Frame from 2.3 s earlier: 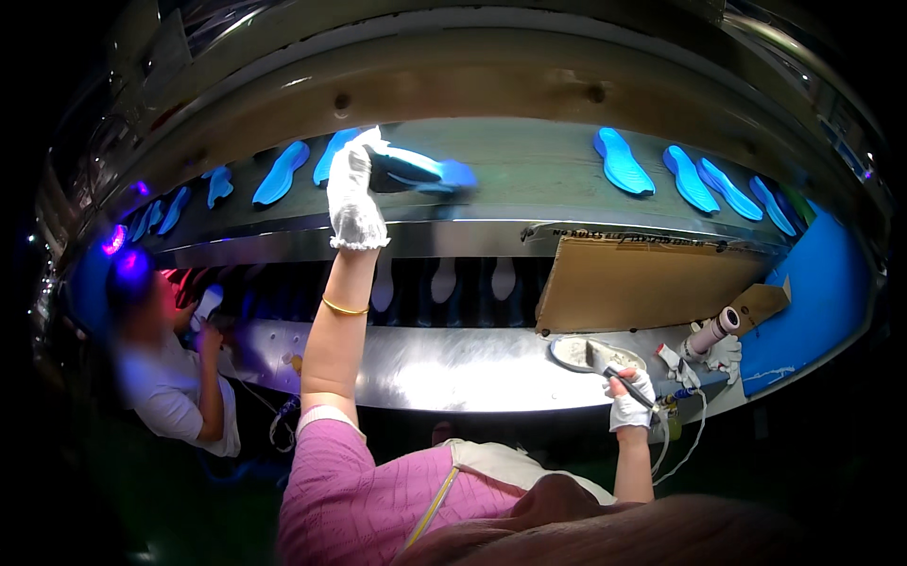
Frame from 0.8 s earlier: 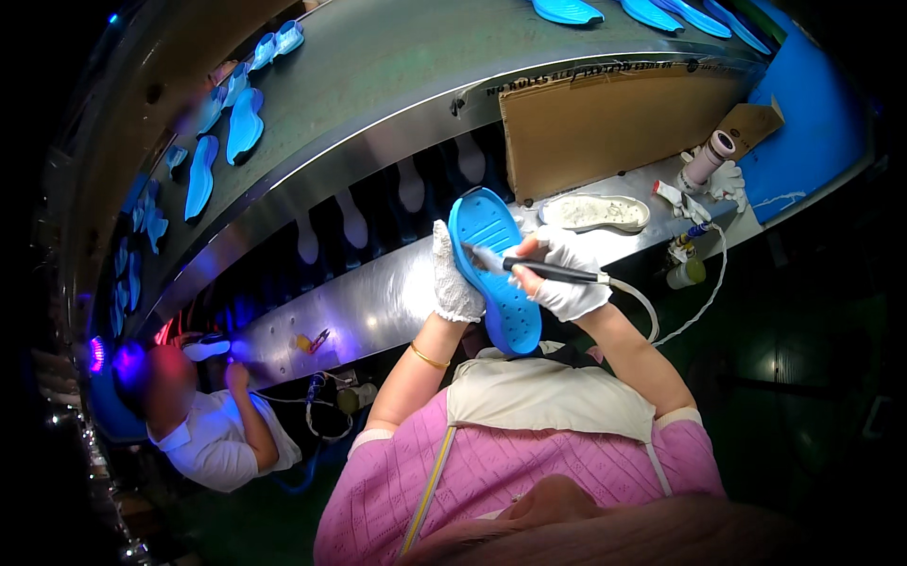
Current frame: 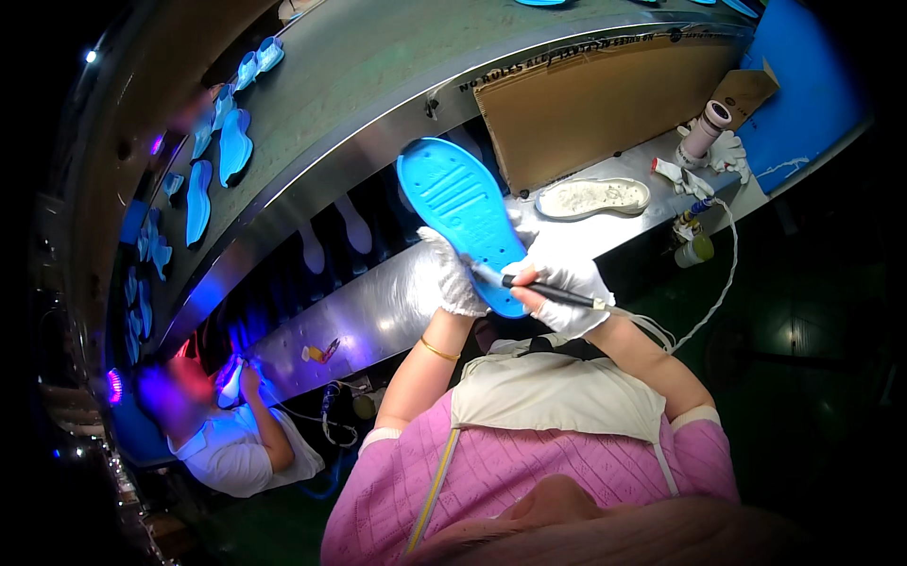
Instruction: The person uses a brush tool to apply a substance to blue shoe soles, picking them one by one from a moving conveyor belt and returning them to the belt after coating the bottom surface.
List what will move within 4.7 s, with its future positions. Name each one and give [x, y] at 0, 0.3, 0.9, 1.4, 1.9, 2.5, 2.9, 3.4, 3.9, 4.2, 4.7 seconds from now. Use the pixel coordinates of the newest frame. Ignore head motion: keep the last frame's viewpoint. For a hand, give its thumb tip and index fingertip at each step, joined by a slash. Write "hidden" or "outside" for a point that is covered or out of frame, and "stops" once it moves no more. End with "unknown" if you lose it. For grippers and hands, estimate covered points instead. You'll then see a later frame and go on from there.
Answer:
black glue brush with hose: [539, 289] [542, 272] [544, 266] [537, 256] [541, 250] [563, 232] [566, 216] [530, 282] [547, 258] [516, 300] [526, 284]
blue shoe sole: [465, 224] [434, 205] [450, 190] [490, 204] [482, 217] [415, 223] [499, 265] [489, 241] [465, 237] [460, 213] [420, 208]
left hand: [415, 231]/[490, 204] [383, 230]/[469, 176] [394, 223]/[478, 169] [480, 169]/[501, 180] [480, 178]/[497, 191] [357, 194]/[438, 175] [465, 232]/[514, 220] [436, 215]/[495, 202] [396, 227]/[472, 195] [398, 238]/[470, 199] [370, 244]/[443, 190]
right hand: [523, 287]/[521, 282] [521, 282]/[519, 271] [532, 282]/[530, 270] [519, 280]/[517, 268] [525, 269]/[523, 262] [543, 246]/[550, 237] [543, 218]/[554, 208] [512, 271]/[513, 261] [524, 266]/[525, 254] [498, 298]/[501, 290] [500, 298]/[500, 290]

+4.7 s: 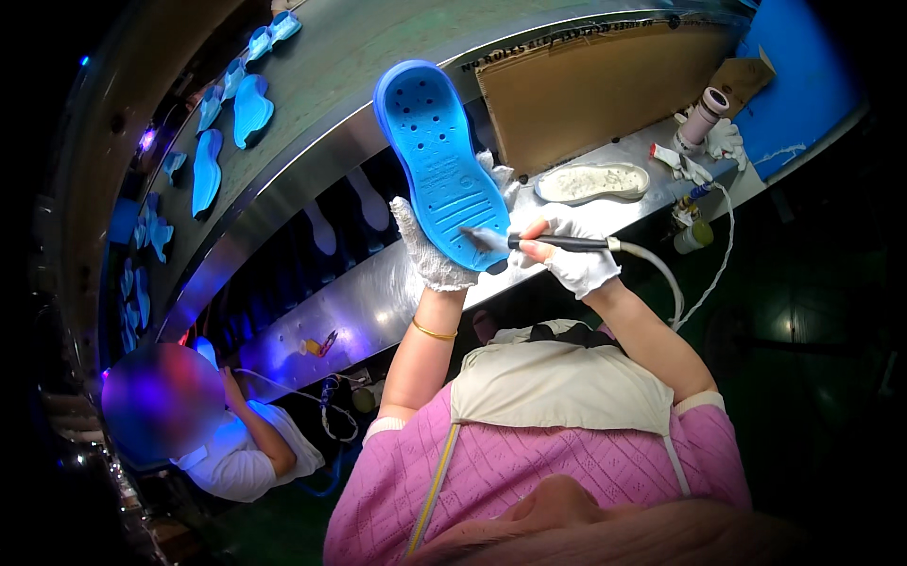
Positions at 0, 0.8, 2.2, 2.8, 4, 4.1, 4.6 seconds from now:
black glue brush with hose: [546, 242] [529, 249] [520, 253] [570, 161] [586, 214] [570, 214] [579, 211]
blue shoe sole: [441, 168] [462, 153] [472, 166] [472, 194] outside stops
blue shoe sole: [252, 110] [252, 110] [252, 110] [252, 110] [252, 110] [242, 120] [267, 188]
left hand: [391, 201]/[462, 154] [408, 148]/[486, 142] [430, 172]/[499, 158] [440, 182]/[503, 173] [294, 103]/[271, 79] [265, 136]/[255, 134] [147, 226]/[193, 224]
right hand: [521, 256]/[521, 248] [512, 260]/[514, 249] [504, 254]/[501, 239] [547, 171]/[549, 164] [574, 217]/[580, 207] [558, 219]/[562, 208] [559, 211]/[568, 200]

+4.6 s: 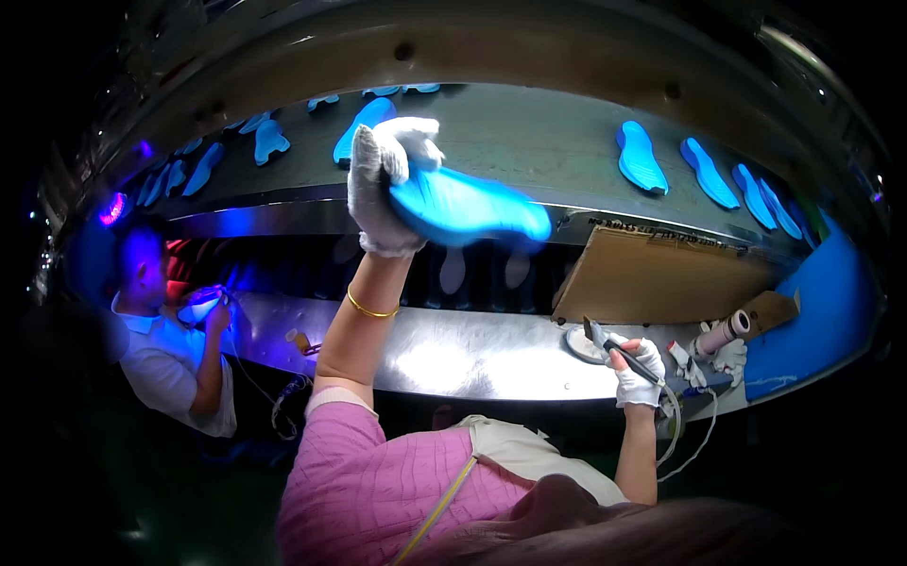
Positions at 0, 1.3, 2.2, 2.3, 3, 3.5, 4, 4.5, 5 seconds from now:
black glue brush with hose: [625, 355] [583, 379] [585, 387] [580, 391] [588, 387] [579, 390] [627, 381] [625, 366] [572, 395]
blue shoe sole: [465, 208] [536, 359] [522, 301] [521, 289] [576, 317] [561, 324] [545, 271] [555, 367] [541, 339]
left hand: [360, 140]/[402, 181] [523, 289]/[570, 313] [485, 287]/[569, 291] [485, 283]/[565, 283] [572, 296]/[592, 309] [588, 298]/[582, 315] [500, 238]/[570, 261] [550, 332]/[584, 353] [524, 303]/[571, 316]
right hand: [612, 349]/[622, 345] [566, 378]/[576, 366] [568, 388]/[571, 378] [565, 391]/[569, 383] [571, 398]/[573, 388] [566, 399]/[565, 394] [609, 384]/[615, 381] [608, 356]/[620, 352] [559, 390]/[571, 380]

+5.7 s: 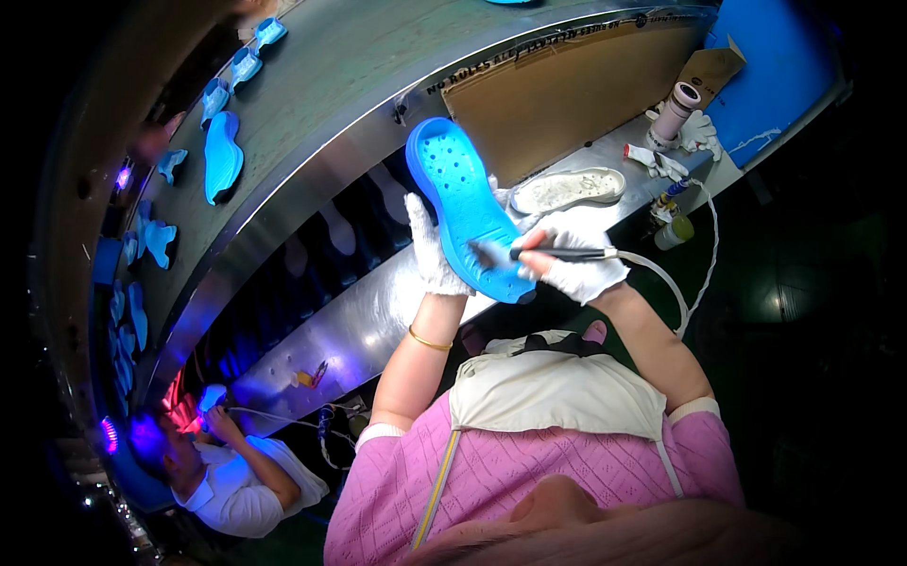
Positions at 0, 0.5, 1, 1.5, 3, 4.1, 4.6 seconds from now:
black glue brush with hose: [550, 253] [551, 255] [533, 269] [525, 264] [546, 210] [576, 229] [565, 244]
blue shoe sole: [468, 211] [471, 170] [454, 165] [481, 179] [495, 216] [390, 12] [382, 7]
left hand: [405, 201]/[477, 174] [399, 208]/[468, 156] [385, 192]/[462, 150] [419, 163]/[488, 161] [433, 202]/[503, 197] [427, 37]/[401, 31] [277, 128]/[266, 104]
right hand: [525, 261]/[525, 252] [534, 263]/[536, 251] [518, 279]/[521, 270] [512, 275]/[509, 269] [533, 211]/[533, 203] [556, 228]/[560, 222] [550, 251]/[557, 243]

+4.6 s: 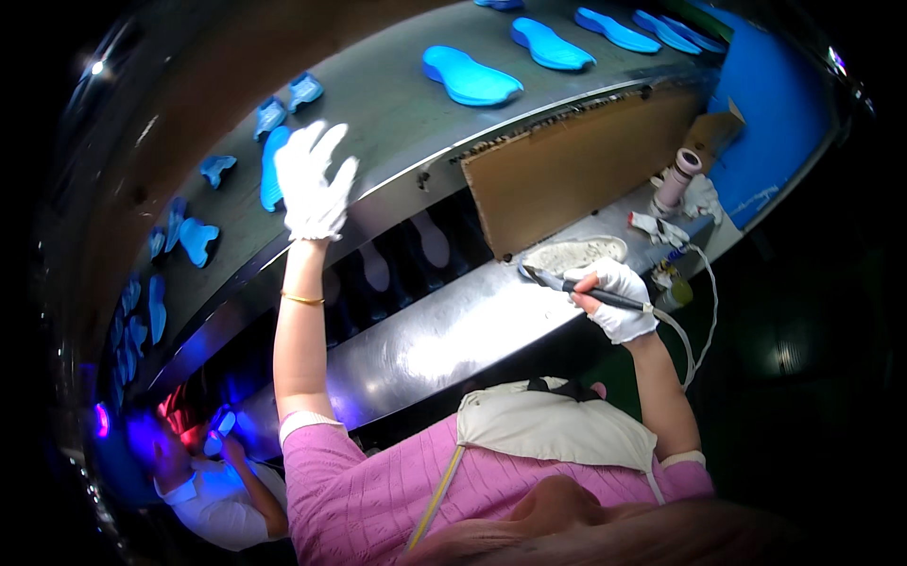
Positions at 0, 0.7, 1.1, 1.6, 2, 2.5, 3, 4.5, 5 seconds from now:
black glue brush with hose: [588, 291] [570, 274] [547, 289] [523, 294] [516, 321] [534, 341] [523, 325] [540, 312] [558, 299]
blue shoe sole: [276, 167] [295, 265] [462, 342] [491, 318] [476, 322] [484, 313] [433, 263] [472, 269] [474, 309]
left hand: [346, 162]/[339, 138] [165, 288]/[210, 299] [397, 285]/[471, 275] [423, 280]/[474, 260] [411, 277]/[466, 265] [450, 303]/[498, 298] [380, 280]/[462, 238] [461, 234]/[480, 246] [438, 282]/[485, 278]
right hand: [575, 298]/[582, 290] [554, 280]/[562, 269] [526, 294]/[532, 280] [500, 298]/[505, 272] [496, 330]/[499, 312] [522, 347]/[521, 335] [508, 332]/[508, 322] [531, 323]/[529, 320] [537, 304]/[544, 291]

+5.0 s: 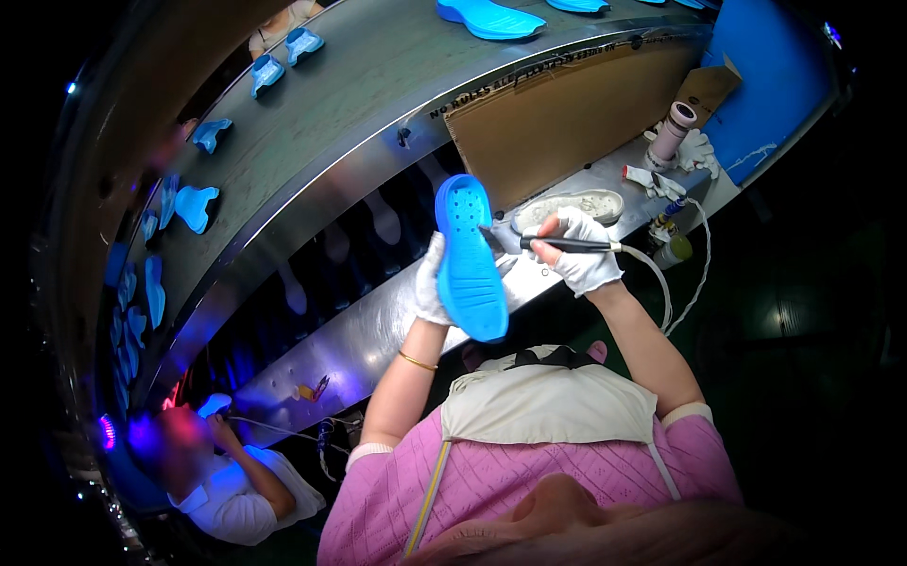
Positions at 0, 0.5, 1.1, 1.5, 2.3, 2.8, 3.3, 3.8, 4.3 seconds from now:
black glue brush with hose: [556, 243] [542, 246] [535, 283] [555, 263] [530, 299] [541, 304] [543, 285] [555, 281] [541, 305]
blue shoe sole: [471, 259] [496, 253] [461, 236] [478, 223] [457, 200] [464, 202] [518, 250] [517, 226] [507, 219]
left hand: [432, 232]/[480, 227] [444, 232]/[496, 219] [408, 221]/[464, 198] [407, 236]/[480, 202] [400, 233]/[459, 190] [402, 217]/[470, 187] [483, 214]/[504, 225] [462, 208]/[510, 215] [457, 221]/[514, 214]
right hand: [534, 248]/[540, 235] [522, 254]/[523, 237] [515, 293]/[514, 276] [532, 271]/[533, 260] [515, 308]/[514, 299] [523, 317]/[524, 309] [526, 309]/[523, 301] [537, 297]/[537, 286] [521, 304]/[526, 292]

